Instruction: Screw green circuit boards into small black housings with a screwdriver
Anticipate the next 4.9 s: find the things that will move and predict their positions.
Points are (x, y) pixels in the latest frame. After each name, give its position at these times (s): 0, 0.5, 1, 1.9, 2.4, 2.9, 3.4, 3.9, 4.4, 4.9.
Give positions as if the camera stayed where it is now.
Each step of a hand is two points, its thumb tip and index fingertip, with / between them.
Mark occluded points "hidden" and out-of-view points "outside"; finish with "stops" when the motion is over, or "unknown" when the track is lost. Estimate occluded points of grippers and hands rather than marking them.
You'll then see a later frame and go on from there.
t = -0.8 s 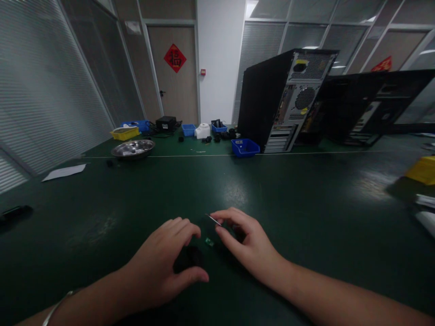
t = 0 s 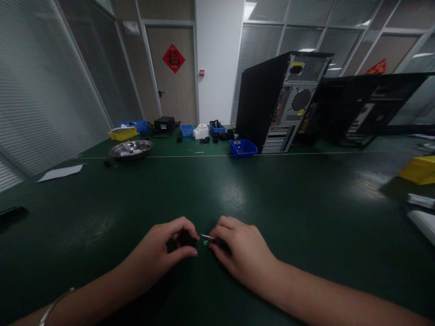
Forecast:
green-handled screwdriver: (220, 242) (223, 241) (215, 246) (219, 239) (221, 239) (215, 248) (217, 246) (218, 249) (222, 233) (221, 235)
small black housing: (186, 239) (198, 236) (198, 243) (199, 240) (198, 243) (197, 245) (197, 244) (197, 243) (134, 181) (95, 180)
small green circuit board: (206, 243) (207, 235) (202, 242) (201, 244) (201, 248) (202, 251) (202, 247) (198, 246) (191, 234) (186, 223)
left hand: (196, 250)/(197, 240) (200, 245)/(201, 231) (203, 254)/(205, 240) (204, 253)/(209, 232) (204, 266)/(203, 235) (205, 272)/(197, 237) (204, 271)/(198, 239) (203, 257)/(199, 234) (133, 185)/(137, 174) (99, 173)/(104, 171)
right hand: (214, 244)/(210, 245) (215, 239)/(211, 241) (212, 249)/(205, 249) (209, 244)/(205, 245) (211, 244)/(206, 246) (206, 260)/(199, 247) (203, 256)/(203, 247) (203, 255)/(190, 241) (211, 238)/(201, 230) (210, 241)/(202, 236)

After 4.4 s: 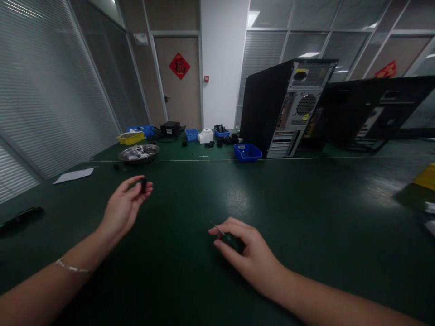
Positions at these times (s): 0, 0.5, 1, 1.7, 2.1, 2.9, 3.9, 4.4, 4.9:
green-handled screwdriver: (228, 238) (227, 240) (224, 234) (223, 246) (225, 246) (226, 248) (221, 249) (224, 242) (225, 246)
small black housing: (143, 185) (106, 183) (189, 220) (193, 236) (193, 235) (195, 238) (197, 234) (195, 234) (191, 237)
small green circuit board: (198, 238) (192, 227) (187, 218) (194, 234) (195, 234) (195, 235) (197, 232) (196, 232) (194, 237)
left hand: (141, 189)/(145, 179) (110, 177)/(115, 175) (194, 223)/(199, 215) (201, 242)/(207, 239) (200, 239)/(207, 241) (204, 240)/(208, 245) (201, 239)/(208, 222) (200, 240)/(209, 227) (197, 243)/(205, 235)
right hand: (216, 243)/(207, 235) (216, 246)/(208, 241) (218, 242)/(206, 223) (217, 249)/(201, 236) (215, 248)/(199, 235) (216, 251)/(199, 239) (215, 255)/(198, 239) (218, 246)/(202, 232) (217, 249)/(202, 237)

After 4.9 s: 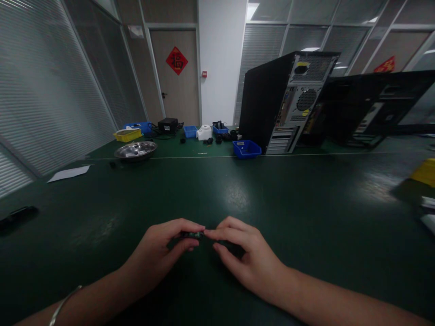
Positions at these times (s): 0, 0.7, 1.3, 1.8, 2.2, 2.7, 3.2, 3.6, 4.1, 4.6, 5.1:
green-handled screwdriver: (225, 244) (225, 244) (228, 233) (227, 238) (222, 243) (224, 240) (227, 238) (225, 242) (223, 248) (228, 236) (228, 233)
small black housing: (190, 235) (193, 232) (196, 258) (191, 262) (196, 265) (201, 244) (204, 244) (203, 241) (205, 256) (202, 240) (198, 231)
small green circuit board: (194, 235) (193, 229) (202, 258) (210, 251) (210, 253) hidden hidden hidden (211, 262) (202, 243) (200, 236)
left hand: (196, 241)/(204, 232) (200, 237)/(201, 229) (202, 263)/(208, 259) (208, 276)/(199, 256) (205, 280)/(201, 267) (199, 261)/(208, 236) (204, 251)/(214, 237) (204, 231)/(213, 240) (216, 254)/(216, 265) (211, 250)/(216, 241) (206, 240)/(213, 231)
right hand: (218, 247)/(202, 235) (217, 247)/(201, 234) (219, 233)/(208, 223) (218, 241)/(207, 227) (218, 266)/(207, 246) (218, 247)/(213, 230) (218, 245)/(215, 242) (217, 246)/(213, 249) (213, 252)/(208, 254) (217, 240)/(211, 238) (217, 235)/(212, 234)

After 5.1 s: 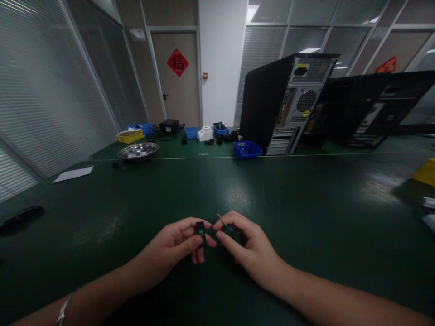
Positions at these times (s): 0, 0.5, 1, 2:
green-handled screwdriver: (230, 232) (230, 232) (229, 233) (222, 239)
small black housing: (200, 230) (87, 189) (115, 199) (194, 229)
small green circuit board: (202, 235) hidden hidden (195, 227)
left hand: (207, 239)/(214, 230) (99, 173)/(102, 172) unknown
right hand: (219, 234)/(214, 233) (219, 235)/(214, 233) (218, 237)/(213, 234) (216, 245)/(200, 226)

